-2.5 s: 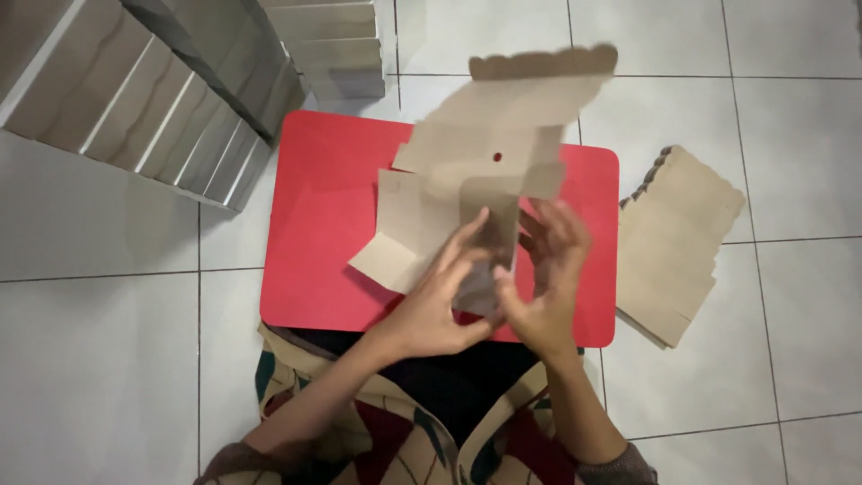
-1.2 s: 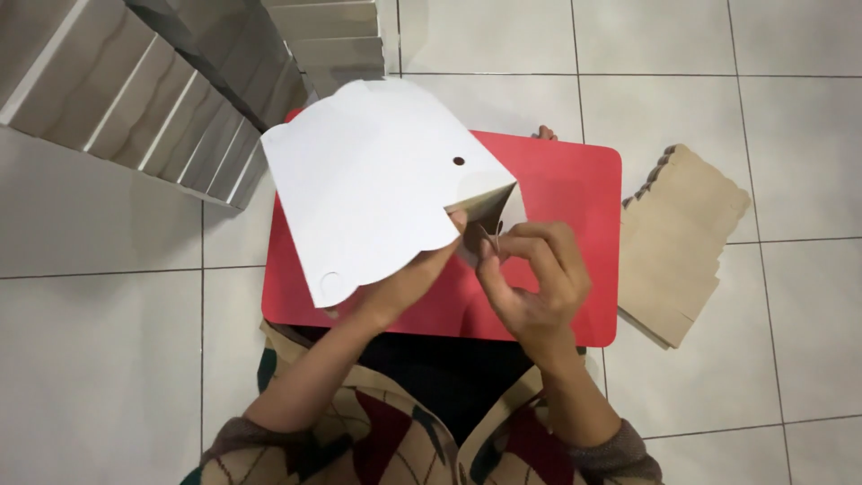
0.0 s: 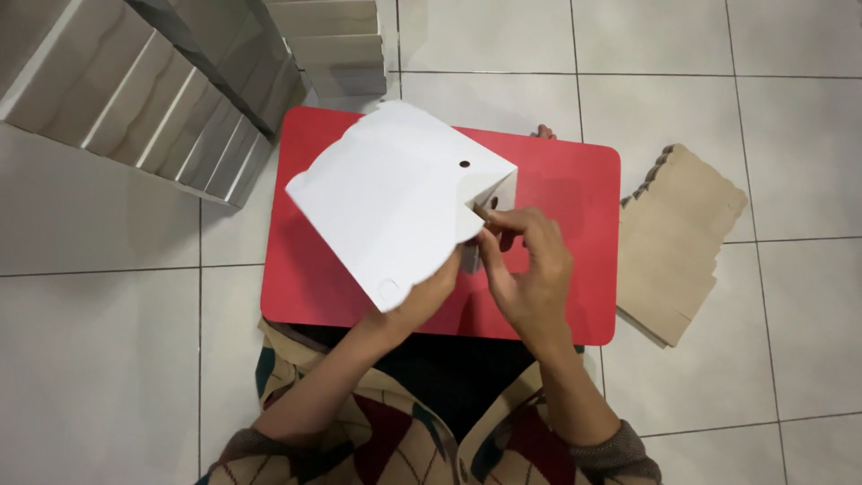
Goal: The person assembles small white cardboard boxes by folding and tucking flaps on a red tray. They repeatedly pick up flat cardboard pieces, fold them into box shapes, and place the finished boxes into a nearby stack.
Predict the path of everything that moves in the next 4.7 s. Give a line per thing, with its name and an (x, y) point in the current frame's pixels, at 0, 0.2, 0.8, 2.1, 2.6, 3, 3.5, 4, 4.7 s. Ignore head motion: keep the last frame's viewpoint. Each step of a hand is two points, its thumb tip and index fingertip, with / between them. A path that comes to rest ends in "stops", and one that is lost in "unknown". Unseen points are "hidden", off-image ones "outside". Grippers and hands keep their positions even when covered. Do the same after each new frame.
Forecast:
white cardboard box with scalloped lid: (401, 199) (415, 194) (413, 205) (477, 253) (491, 246) (491, 282) (463, 156) (451, 207) (440, 195)
left hand: (455, 229)/(454, 218) (459, 236)/(464, 218) (447, 259)/(465, 244) (550, 297)/(536, 239) (510, 253)/(509, 221) (459, 222)/(474, 221) (501, 227)/(485, 206) (481, 225)/(495, 208) (479, 230)/(489, 210)
right hand: (480, 225)/(488, 217) (485, 229)/(489, 226) (554, 208)/(540, 197) (542, 230)/(540, 195) (566, 205)/(558, 204) (557, 234)/(547, 223) (537, 242)/(544, 230) (508, 233)/(514, 240) (491, 234)/(497, 229)

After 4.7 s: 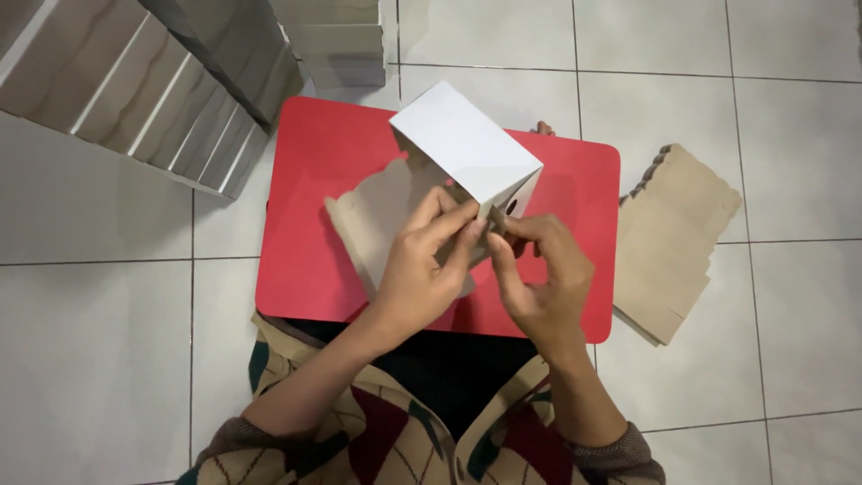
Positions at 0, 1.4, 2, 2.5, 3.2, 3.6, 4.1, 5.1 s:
white cardboard box with scalloped lid: (442, 189) (419, 238) (420, 235) (427, 229) (434, 212) (451, 229) (433, 280) (436, 204)
left hand: (481, 225)/(491, 204) (469, 250)/(454, 198) (465, 237)/(463, 194) (466, 238)/(466, 196) (465, 229)/(467, 198) (482, 314)/(485, 312) (419, 352)/(435, 352) (472, 227)/(463, 222)
right hand: (492, 229)/(499, 224) (491, 226)/(504, 226) (482, 233)/(486, 231) (485, 236)/(488, 234) (471, 261)/(471, 249) (650, 210)/(619, 189) (443, 216)/(453, 128) (500, 233)/(511, 237)

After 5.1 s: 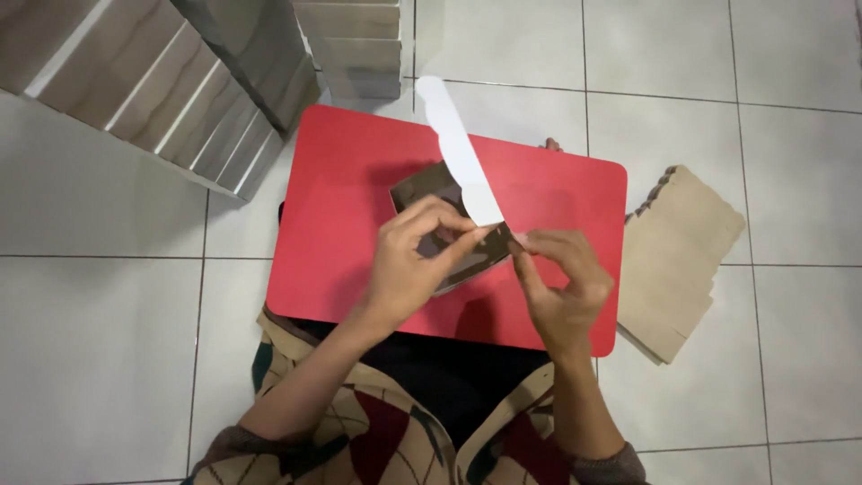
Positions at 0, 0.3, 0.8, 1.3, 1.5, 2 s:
white cardboard box with scalloped lid: (451, 209) (444, 195) (438, 198) (431, 200) (429, 203) (484, 228)
left hand: (486, 232)/(477, 227) (486, 243)/(488, 234) (475, 244)/(481, 235) (484, 261)/(479, 245) (452, 253)/(451, 249) (388, 270)/(415, 284)
right hand: (511, 240)/(522, 244) (493, 248)/(498, 254) (475, 252)/(488, 256) (470, 256)/(479, 253) (515, 242)/(527, 225) (561, 212)/(559, 218)

